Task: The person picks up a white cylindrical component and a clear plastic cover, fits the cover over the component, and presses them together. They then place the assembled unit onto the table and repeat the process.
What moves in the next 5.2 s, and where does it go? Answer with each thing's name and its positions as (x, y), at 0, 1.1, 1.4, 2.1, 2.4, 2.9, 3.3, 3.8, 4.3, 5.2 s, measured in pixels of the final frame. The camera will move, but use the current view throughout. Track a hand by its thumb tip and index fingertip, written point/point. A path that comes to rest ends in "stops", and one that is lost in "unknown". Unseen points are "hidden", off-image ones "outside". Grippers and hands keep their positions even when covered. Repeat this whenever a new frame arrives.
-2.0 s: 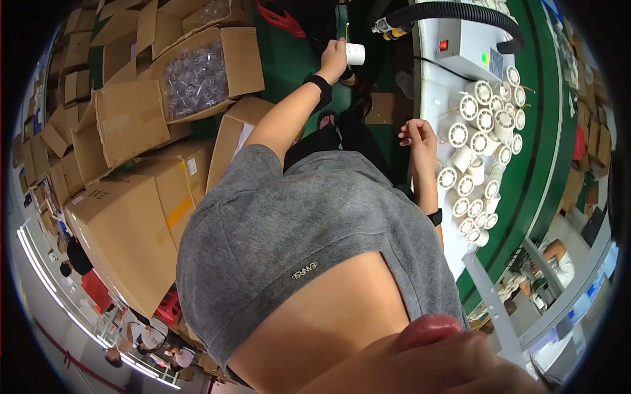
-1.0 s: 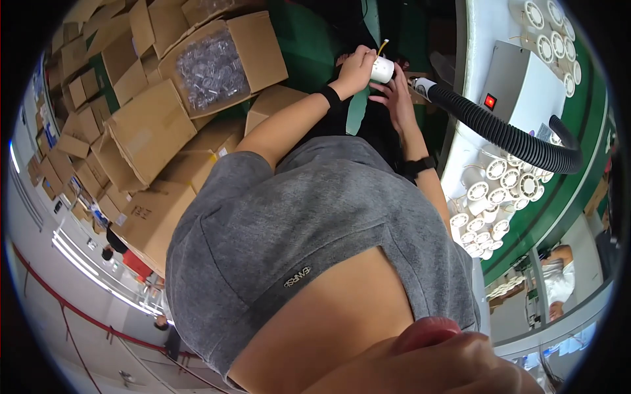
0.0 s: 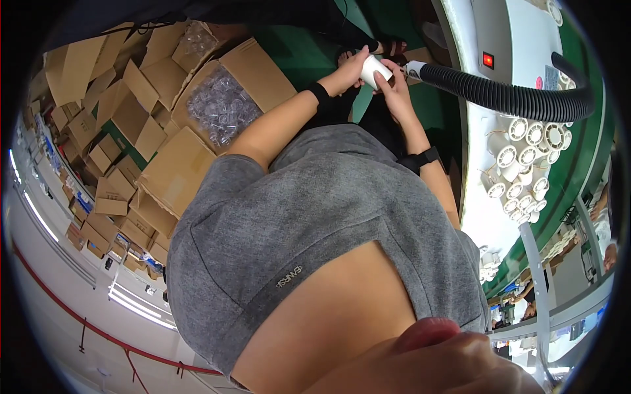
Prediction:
white cylindrical component with wire: (375, 72) (416, 99) (426, 127) (427, 133) (431, 137) (431, 115) (427, 132) (439, 142) (450, 143) (439, 139)
clear plastic cover: hidden hidden hidden (379, 56) (383, 66) (383, 75) (384, 95) hidden hidden hidden
left hand: (367, 50)/(374, 67) outside unknown
right hand: (376, 74)/(379, 64) (412, 103)/(417, 81) (422, 128)/(434, 112) (430, 131)/(422, 113) (435, 133)/(429, 117) (440, 111)/(432, 101) (432, 127)/(424, 117) (446, 141)/(438, 128) (460, 140)/(448, 129) (434, 143)/(442, 117)

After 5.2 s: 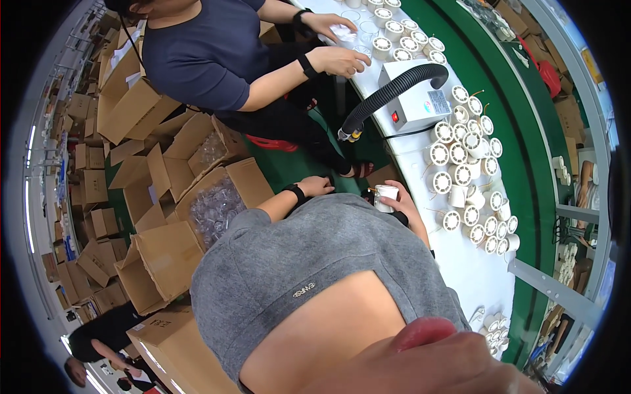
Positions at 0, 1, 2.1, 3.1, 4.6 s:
white cylindrical component with wire: (385, 198) (368, 174) (338, 161) (281, 133) (283, 168)
clear plastic cover: hidden hidden hidden (375, 61) (341, 157)
left hand: (333, 189)/(327, 187) (363, 154)/(371, 168) (330, 147)/(334, 153) (273, 135)/(286, 126) (262, 155)/(287, 159)
right hand: (380, 199)/(385, 182) (374, 156)/(357, 166) (412, 138)/(406, 135) (369, 74)/(388, 61) (349, 149)/(335, 154)

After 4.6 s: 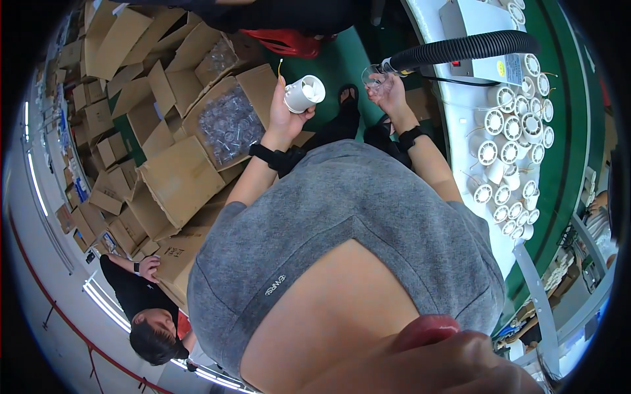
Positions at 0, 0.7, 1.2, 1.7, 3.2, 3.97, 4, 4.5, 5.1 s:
white cylindrical component with wire: (305, 94) (324, 94) (365, 102) (366, 115) (398, 124) (470, 127) (495, 132) (535, 168) (536, 171)
clear plastic cover: (376, 80) (381, 95) (411, 112) (409, 124) (405, 127) (482, 137) (506, 143) (538, 169) (539, 172)
white cylindrical component with wire: (531, 126) (531, 126) (531, 126) (531, 126) (531, 126) (531, 126) (531, 126) (531, 126) (545, 141)
left hand: (278, 77)/(310, 82) (331, 88)/(315, 80) (371, 102)/(356, 84) (369, 103)/(361, 90) (368, 101)/(397, 85) (423, 76)/(445, 84) (428, 75)/(446, 83) (436, 129)/(434, 121) (454, 140)/(446, 130)
right hand: (386, 72)/(369, 75) (385, 91)/(388, 79) (422, 111)/(420, 91) (417, 138)/(416, 96) (407, 141)/(422, 94) (473, 147)/(495, 123) (490, 148)/(511, 129) (531, 166)/(544, 164) (533, 146)/(550, 137)

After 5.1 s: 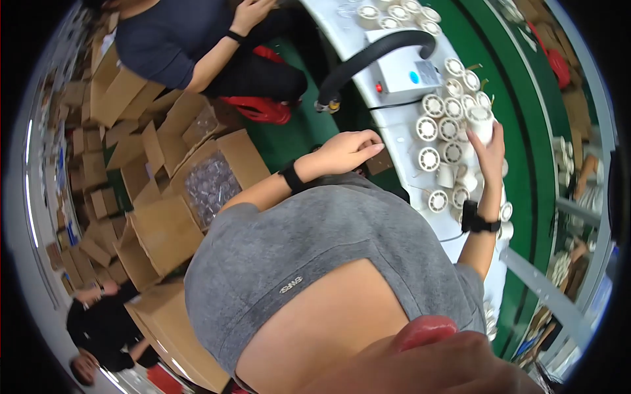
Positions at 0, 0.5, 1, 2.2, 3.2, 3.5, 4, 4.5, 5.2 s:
white cylindrical component with wire: (480, 123) (345, 151) (320, 125) (293, 138) (296, 135) (292, 153) (281, 174) (288, 160) (309, 131)
clear plastic cover: hidden hidden hidden (350, 16) (378, 125) (361, 147) (332, 130) (342, 140) (328, 138)
left hand: (381, 147)/(377, 144) (340, 125)/(355, 149) (308, 116)/(320, 123) (281, 128)/(289, 133) (283, 124)/(291, 129) (281, 139)/(289, 144) (268, 161)/(279, 164) (275, 150)/(285, 151) (309, 125)/(298, 121)
right hand: (469, 133)/(486, 119) (360, 160)/(341, 139) (373, 162)/(372, 140) (344, 10)/outside (385, 97)/(368, 106) (364, 134)/(351, 144) (337, 115)/(324, 122) (345, 125)/(333, 133) (324, 149)/(326, 122)

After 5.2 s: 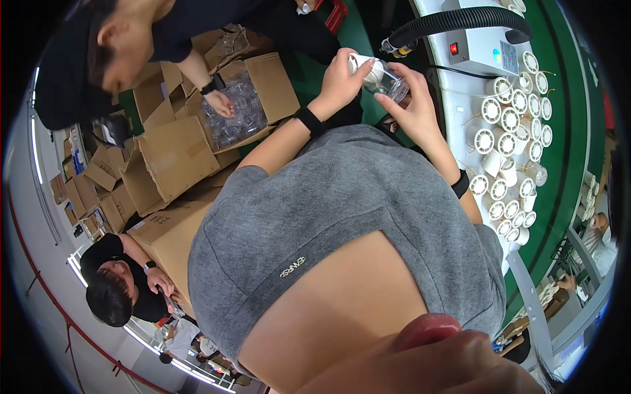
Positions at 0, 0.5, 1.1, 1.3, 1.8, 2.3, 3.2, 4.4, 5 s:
white cylindrical component with wire: (366, 69) (365, 80) (370, 84) (372, 83) (380, 86) (384, 90) (390, 93) (367, 80) (375, 80)
clear plastic cover: (390, 84) (389, 88) (406, 89) (403, 90) (392, 88) (393, 92) (397, 95) (372, 84) (379, 87)
left hand: (369, 63)/(355, 55) (356, 63)/(366, 63) (356, 61)/(373, 68) (358, 61)/(372, 64) (359, 64)/(378, 60) (350, 80)/(382, 60) (355, 88)/(395, 65) (363, 56)/(370, 74) (371, 55)/(379, 76)
right hand: (385, 95)/(395, 66) (394, 86)/(385, 69) (422, 73)/(400, 78) (424, 74)/(395, 84) (398, 104)/(399, 73) (398, 110)/(398, 79) (396, 118)/(404, 82) (368, 84)/(371, 72) (368, 89)/(386, 73)

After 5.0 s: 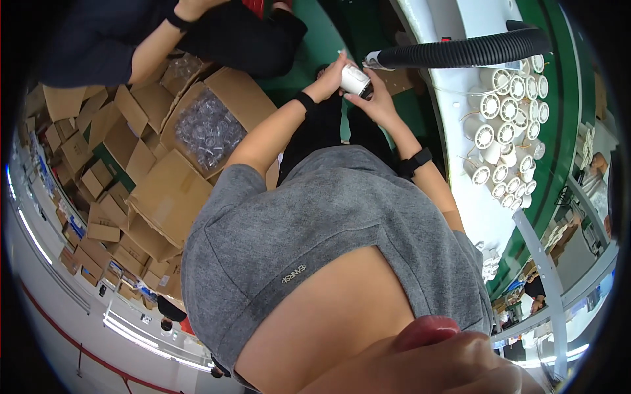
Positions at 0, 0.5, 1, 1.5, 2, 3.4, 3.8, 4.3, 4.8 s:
white cylindrical component with wire: (355, 81) (448, 138) (543, 212) (482, 214) (470, 187) hidden hidden (543, 162) (543, 162)
clear plastic cover: (360, 85) (455, 142) (541, 214) (484, 218) (471, 189) hidden hidden (545, 162) (545, 162)
left hand: (344, 54)/(357, 73) (317, 51)/(319, 60) (325, 15)/(326, 22) (293, 70)/(286, 68) (319, 44)/(311, 47) (312, 67)/(304, 70) outside outside outside
right hand: (350, 94)/(365, 70) (469, 155)/(452, 117) (554, 220)/(557, 193) (494, 212)/(494, 205) (484, 182)/(481, 186) (535, 140)/(532, 143) (544, 160)/(547, 156) (550, 201)/(552, 196) (562, 188)/(566, 181)

